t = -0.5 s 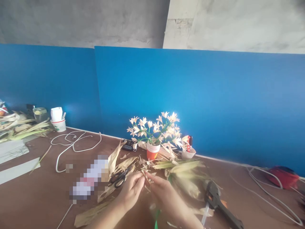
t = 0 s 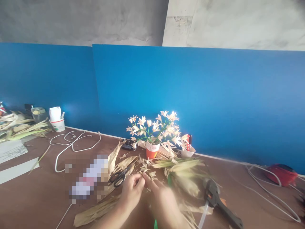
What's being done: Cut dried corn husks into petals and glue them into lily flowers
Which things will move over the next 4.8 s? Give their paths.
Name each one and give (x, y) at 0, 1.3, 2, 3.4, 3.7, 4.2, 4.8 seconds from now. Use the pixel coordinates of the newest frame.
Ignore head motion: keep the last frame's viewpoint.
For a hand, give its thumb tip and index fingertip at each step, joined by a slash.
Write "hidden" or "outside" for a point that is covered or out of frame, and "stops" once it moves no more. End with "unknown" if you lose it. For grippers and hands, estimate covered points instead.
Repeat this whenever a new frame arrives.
thin wooden stick: (147, 179) (156, 178) (154, 188) (158, 174) (158, 173) (157, 174) (147, 176)
small corn husk petal: hidden hidden (141, 182) (148, 183) (149, 180) (151, 177) (147, 176)
left hand: (145, 177)/(143, 188) (139, 177)/(139, 189) (135, 179)/(140, 181) (148, 183)/(150, 187) (148, 181)/(149, 184) (151, 179)/(149, 184) (148, 178)/(147, 185)
right hand: (156, 197)/(143, 175) (163, 187)/(161, 192) (158, 199)/(160, 200) (156, 182)/(156, 187) (156, 179)/(158, 187) (155, 181)/(156, 188) (152, 182)/(144, 178)

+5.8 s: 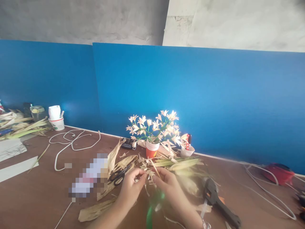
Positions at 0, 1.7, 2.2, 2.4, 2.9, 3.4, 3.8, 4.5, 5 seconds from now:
thin wooden stick: (156, 169) (147, 173) (160, 167) (160, 167) (156, 170) (147, 175) (145, 178) (151, 183) (153, 192)
small corn husk petal: (149, 174) (147, 172) (149, 173) (150, 177) (151, 179) (146, 174) (143, 174) (142, 180) hidden
left hand: (146, 173)/(147, 179) (147, 172)/(148, 179) (147, 173)/(147, 183) (147, 179)/(150, 185) (148, 181)/(149, 186) (145, 174)/(145, 181) (142, 177)/(139, 183) (139, 179)/(141, 186) (135, 179)/(139, 180)
right hand: (151, 174)/(148, 172) (149, 179)/(145, 182) (155, 172)/(152, 174) (154, 173)/(155, 181) (154, 181)/(151, 179) (149, 183)/(143, 175) (155, 193)/(142, 172) (163, 196)/(153, 191) (164, 202)/(160, 207)

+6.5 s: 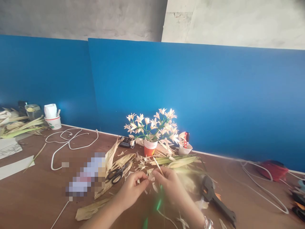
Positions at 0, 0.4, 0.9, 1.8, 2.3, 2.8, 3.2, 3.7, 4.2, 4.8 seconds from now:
thin wooden stick: (158, 167) (145, 174) (144, 175) (158, 164) (155, 179) (158, 169) (147, 174) (145, 175) (147, 174) (158, 165)
small corn husk petal: (151, 177) (146, 175) (143, 173) (144, 172) hidden hidden hidden hidden hidden hidden
small corn husk petal: hidden hidden hidden hidden (139, 179) (149, 176) (146, 170) (143, 172) (145, 172) (139, 165)
left hand: (149, 180)/(148, 186) (147, 176)/(146, 184) (144, 175)/(142, 181) (143, 173)/(141, 182) (132, 179)/(137, 180) (144, 177)/(150, 176) (145, 171)/(146, 178) (144, 174)/(140, 182) (144, 174)/(144, 179) (137, 169)/(136, 176)
right hand: (153, 172)/(152, 176) (148, 182)/(143, 186) (154, 187)/(142, 171) (163, 176)/(153, 164) (159, 186)/(158, 190) (153, 181)/(152, 179) (152, 173)/(146, 172) (154, 186)/(143, 169) (148, 179)/(142, 172) (165, 176)/(156, 167)

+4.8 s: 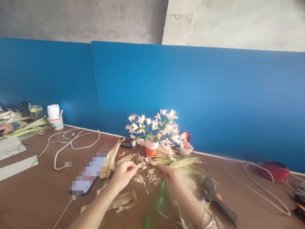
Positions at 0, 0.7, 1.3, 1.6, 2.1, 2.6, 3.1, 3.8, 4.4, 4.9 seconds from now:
thin wooden stick: (160, 165) (158, 191) (159, 188) (159, 192) (161, 189) stops
left hand: (139, 169)/(138, 175) (130, 180)/(141, 182) (136, 182)/(144, 182) (138, 173)/(139, 179) (132, 163)/(133, 168) (127, 159)/(131, 158) (123, 160)/(130, 157) (127, 169)/(128, 175) (123, 160)/(127, 160) (125, 161)/(131, 154)
right hand: (166, 176)/(157, 168) (173, 192)/(165, 193) (174, 201)/(165, 195) (170, 198)/(164, 199) (174, 196)/(168, 195) (173, 201)/(168, 196) (172, 192)/(169, 194) (172, 193)/(168, 195) unknown

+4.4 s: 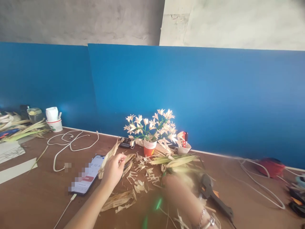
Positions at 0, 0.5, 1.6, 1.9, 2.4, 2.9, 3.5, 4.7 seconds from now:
large pale green corn husk: (183, 161) (182, 162) (167, 165) (166, 159) (176, 173) (180, 177) (183, 179) (244, 163)
left hand: (121, 161)/(126, 160) (123, 162)/(129, 154) (161, 171)/(161, 159) (162, 161)/(161, 166) (168, 166)/(167, 169) (171, 173)/(169, 178) (172, 178)/(170, 182) (167, 171)/(164, 176)

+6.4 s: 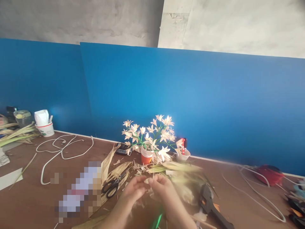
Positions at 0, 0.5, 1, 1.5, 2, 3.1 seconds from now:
thin corn husk strip: (151, 179) (149, 185) (148, 186) (146, 187) (149, 183) (154, 190)
left hand: (147, 187)/(147, 182) (150, 188)/(147, 196) (151, 192)/(153, 195) (154, 200)/(150, 202) (143, 180)/(144, 198) (149, 202)/(155, 198)
right hand: (149, 178)/(154, 187) (147, 183)/(148, 186) (145, 185)/(151, 191) (143, 188)/(151, 193) (149, 179)/(155, 188) (145, 208)/(151, 220)

